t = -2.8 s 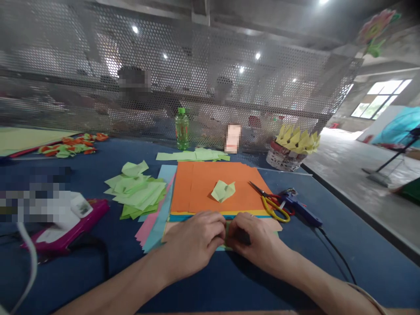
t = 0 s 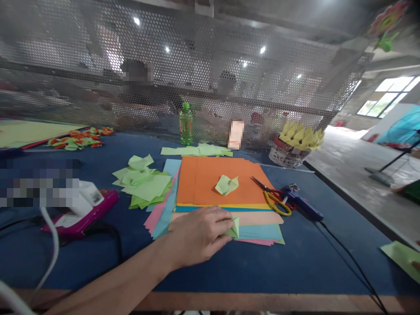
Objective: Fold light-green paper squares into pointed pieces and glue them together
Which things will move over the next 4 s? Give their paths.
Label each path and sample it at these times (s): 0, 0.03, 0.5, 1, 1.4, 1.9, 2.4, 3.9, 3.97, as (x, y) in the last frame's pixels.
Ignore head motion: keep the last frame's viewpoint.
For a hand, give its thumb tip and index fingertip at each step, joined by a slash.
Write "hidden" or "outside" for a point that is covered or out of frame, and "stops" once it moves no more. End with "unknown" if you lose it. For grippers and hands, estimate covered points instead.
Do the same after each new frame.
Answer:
light-green paper being folded into a point: (233, 228) (233, 228) (233, 229) (235, 228) (235, 221) (230, 222) (229, 219) stops
left hand: (231, 238)/(237, 228) (231, 238)/(237, 228) (230, 238)/(237, 230) (232, 239)/(238, 233) (228, 233)/(237, 232) (227, 229)/(235, 214) (225, 225)/(226, 229) (228, 232)/(231, 238) (228, 232)/(232, 237)

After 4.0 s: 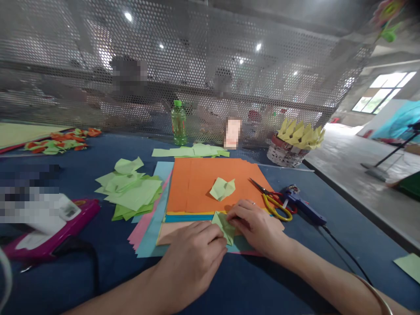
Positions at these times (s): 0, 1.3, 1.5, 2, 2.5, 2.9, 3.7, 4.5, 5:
left hand: (223, 245)/(228, 250) (220, 242)/(231, 238) (219, 238)/(232, 230) (218, 240)/(229, 234) (218, 239)/(228, 234) (218, 241)/(229, 236) (221, 239)/(231, 237) (226, 242)/(237, 241) (226, 243)/(236, 243)
right hand: (235, 219)/(229, 223) (234, 225)/(229, 224) (235, 224)/(229, 223) (234, 224)/(229, 222) (232, 222)/(231, 218) (234, 223)/(233, 220) (236, 222)/(231, 218) (242, 217)/(235, 210) (241, 218)/(234, 210)

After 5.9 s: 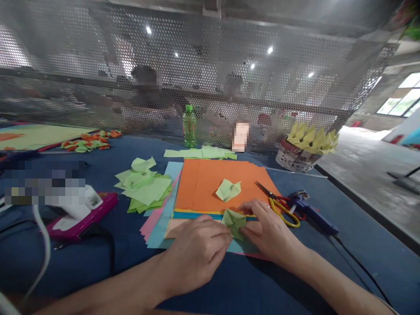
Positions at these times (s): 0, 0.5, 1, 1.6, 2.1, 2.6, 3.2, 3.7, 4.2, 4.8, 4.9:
folded light-green pointed piece: (228, 190) (228, 190) (228, 190) (228, 190) (228, 190) (228, 190) (228, 190) (187, 160) (179, 181) stops
left hand: (229, 242)/(238, 244) (229, 242)/(238, 246) (228, 242)/(238, 246) (226, 237)/(239, 233) (227, 235)/(241, 219) (224, 225)/(236, 211) (230, 224)/(235, 217) (206, 186)/(202, 179) (228, 234)/(232, 224) (226, 241)/(237, 233) (227, 244)/(236, 237)
right hand: (246, 227)/(241, 215) (244, 227)/(238, 225) (243, 226)/(238, 225) (244, 225)/(239, 226) (248, 227)/(241, 223) (247, 226)/(242, 228) (244, 226)/(236, 222) (247, 225)/(237, 222) (246, 225)/(235, 216) (244, 225)/(232, 219) (244, 226)/(232, 219)

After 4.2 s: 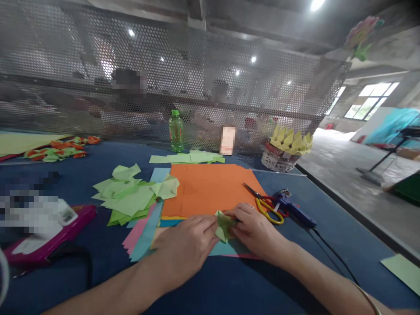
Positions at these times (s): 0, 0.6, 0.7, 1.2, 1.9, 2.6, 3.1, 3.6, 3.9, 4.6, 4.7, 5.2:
left hand: (217, 237)/(221, 228) (215, 245)/(226, 236) (216, 248)/(225, 240) (215, 249)/(225, 241) (220, 248)/(220, 228) (225, 249)/(226, 236) (224, 249)/(225, 237) stops
right hand: (235, 227)/(224, 219) (232, 228)/(221, 223) (232, 228)/(221, 222) (233, 229)/(221, 221) (232, 227)/(221, 221) (231, 227)/(221, 221) (231, 228)/(221, 222) (233, 228)/(222, 222) (234, 228)/(221, 222) (233, 227)/(222, 222) (233, 227)/(221, 221) (233, 227)/(227, 228)

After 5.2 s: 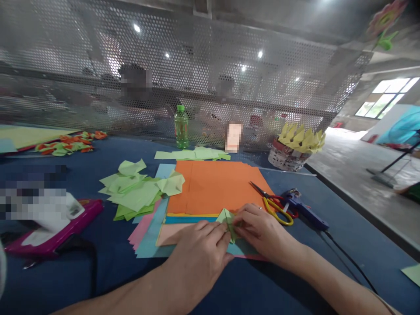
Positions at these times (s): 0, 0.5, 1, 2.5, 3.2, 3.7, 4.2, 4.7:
left hand: (231, 252)/(232, 239) (228, 246)/(232, 238) (228, 247)/(232, 238) (225, 247)/(224, 254) (228, 255)/(232, 243) stops

